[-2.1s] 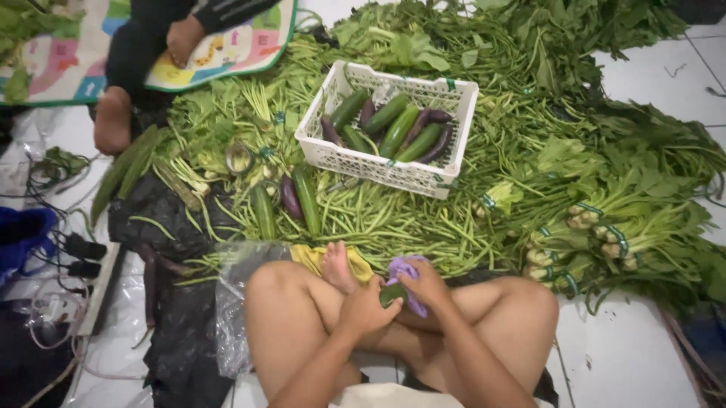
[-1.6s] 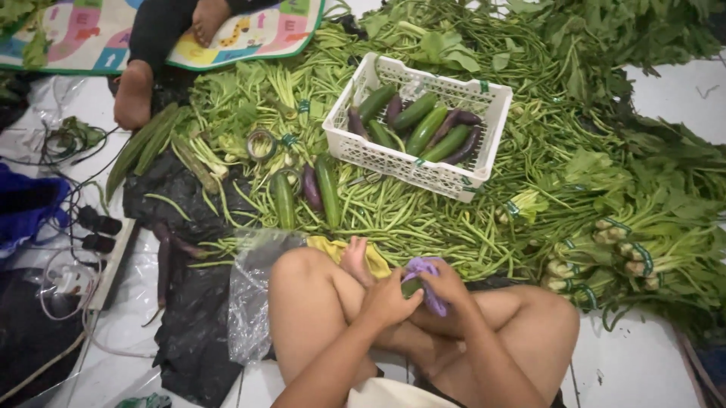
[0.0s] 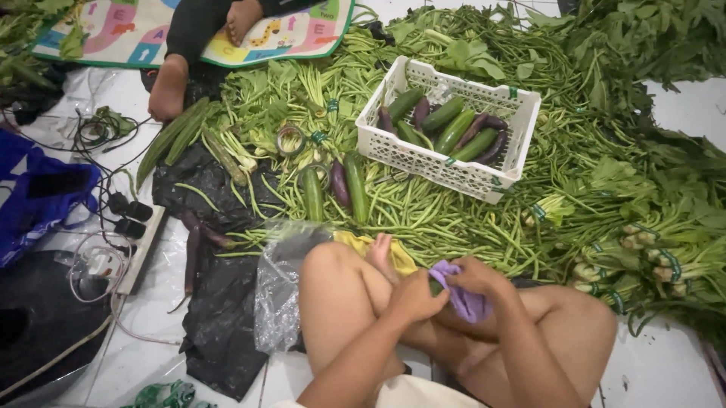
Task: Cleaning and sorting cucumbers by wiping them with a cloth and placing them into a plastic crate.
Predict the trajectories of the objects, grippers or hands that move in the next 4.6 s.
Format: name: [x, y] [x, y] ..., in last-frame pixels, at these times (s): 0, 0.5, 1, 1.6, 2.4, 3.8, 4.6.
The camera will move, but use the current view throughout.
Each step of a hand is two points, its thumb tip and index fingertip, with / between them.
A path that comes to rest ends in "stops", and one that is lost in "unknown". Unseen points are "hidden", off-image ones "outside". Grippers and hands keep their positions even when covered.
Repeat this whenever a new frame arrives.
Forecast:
green cucumber: [436, 286] [421, 285] [416, 278] [427, 293] [452, 294] [414, 289] [405, 287]
purple cloth: [459, 291] [444, 288] [438, 292] [443, 299] [484, 275] [430, 280] [423, 278]
left hand: [447, 294]/[425, 283] [429, 288]/[419, 270] [429, 278]/[411, 256] [440, 287]/[424, 270] [463, 299]/[443, 280] [422, 292]/[411, 276] [415, 294]/[400, 277]
right hand: [444, 282]/[447, 277] [430, 275]/[432, 271] [443, 269]/[435, 272] [449, 312]/[432, 279] [497, 288]/[498, 260] [423, 276]/[417, 266] [414, 262]/[407, 257]

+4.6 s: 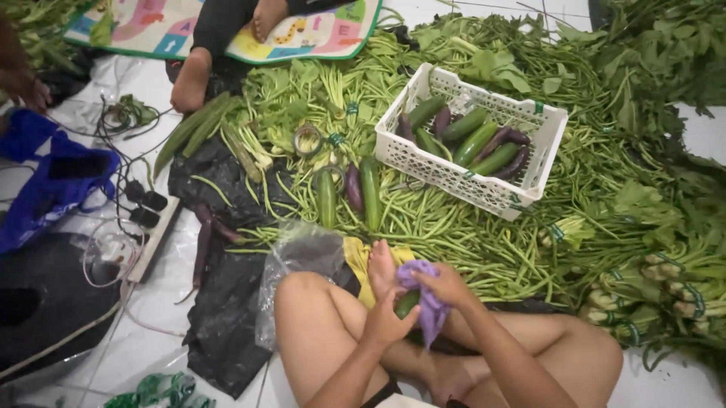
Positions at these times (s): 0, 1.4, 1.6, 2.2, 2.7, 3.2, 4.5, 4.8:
green cucumber: [407, 303] [418, 329] [426, 327] [432, 342] [439, 325] [433, 329] [462, 346] [472, 349]
purple cloth: [427, 295] [443, 327] [441, 324] [445, 324] [476, 307] [443, 311] [477, 328] [479, 329]
left hand: [417, 311]/[403, 291] [424, 339]/[428, 311] [433, 340]/[438, 309] [437, 353]/[433, 326] [451, 347]/[438, 304] [452, 354]/[425, 314] [473, 358]/[447, 339] [493, 349]/[463, 351]
right hand: [418, 277]/[412, 271] [440, 302]/[426, 299] [441, 290]/[435, 291] [455, 302]/[449, 300] [474, 323]/[488, 285] [438, 321]/[434, 288] [471, 338]/[470, 309] [472, 327]/[465, 298]

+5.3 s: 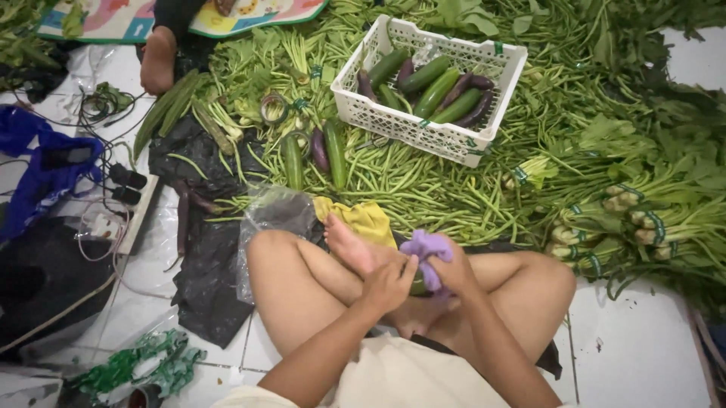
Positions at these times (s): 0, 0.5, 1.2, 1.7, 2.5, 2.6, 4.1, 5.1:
green cucumber: [417, 283] [411, 272] [386, 276] [361, 281] [354, 277] [354, 280] [354, 236] [360, 242]
purple cloth: [429, 256] [429, 257] [408, 267] [383, 270] [374, 267] [374, 270] [368, 211] [376, 215]
left hand: [418, 259]/[406, 275] [416, 245]/[402, 234] [408, 287]/[395, 258] [373, 289]/[371, 262] [362, 288]/[366, 260] [362, 289]/[365, 261] [352, 226]/[355, 223] [341, 223]/[361, 239]
right hand: [424, 260]/[427, 237] [426, 250]/[427, 236] [410, 265]/[420, 241] [387, 272]/[391, 249] [376, 274]/[385, 251] [376, 275]/[385, 253] [366, 221]/[364, 200] [377, 223]/[380, 205]

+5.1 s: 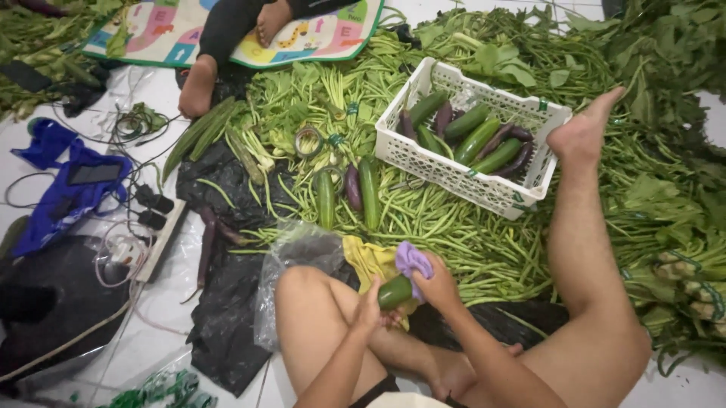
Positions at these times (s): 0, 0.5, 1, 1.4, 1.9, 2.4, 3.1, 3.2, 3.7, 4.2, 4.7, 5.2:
green cucumber: [395, 292] [388, 304] [384, 301] [394, 299] [394, 297] [393, 292] [387, 294] [388, 292] [390, 299] [394, 300] [397, 295] [390, 306]
purple cloth: [413, 265] [395, 276] [388, 274] [394, 273] [397, 269] [407, 268] [395, 272] [398, 269] [401, 275] [407, 275] [409, 276] [401, 281]
left hand: [376, 272]/[395, 288] [376, 283]/[396, 289] [374, 286]/[391, 293] [380, 284]/[393, 288] [382, 280]/[396, 285] [381, 275]/[392, 286] [377, 272]/[384, 278] [378, 273]/[383, 277] [382, 280]/[383, 283] [388, 281]/[385, 277] [389, 274]/[387, 299] [385, 277]/[384, 299]
right hand: [415, 274]/[417, 254] [398, 293]/[401, 269] [390, 290]/[391, 268] [398, 287]/[399, 266] [402, 281]/[402, 263] [411, 281]/[412, 262] [404, 284]/[404, 265] [403, 286]/[406, 265] [405, 293]/[408, 269] [405, 286]/[415, 267] [409, 290]/[422, 274] [394, 296]/[407, 277]

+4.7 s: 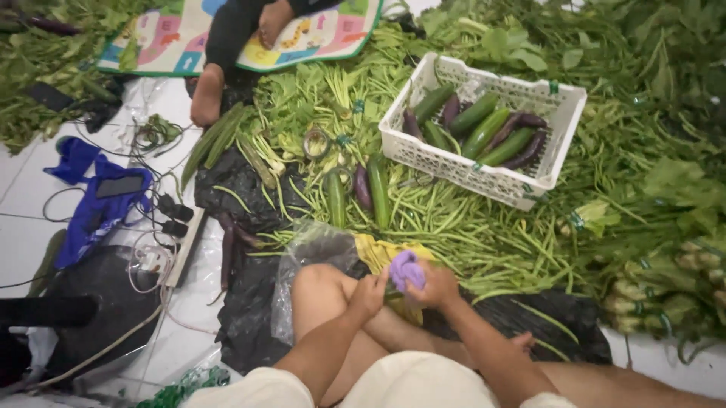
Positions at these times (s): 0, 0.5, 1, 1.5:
left hand: [385, 271]/[386, 295] [380, 274]/[382, 295] [401, 303]/[384, 284] [397, 285]/[383, 282]
right hand: [406, 286]/[419, 269] [392, 292]/[404, 273] [410, 272]/[426, 255] [408, 271]/[429, 257]

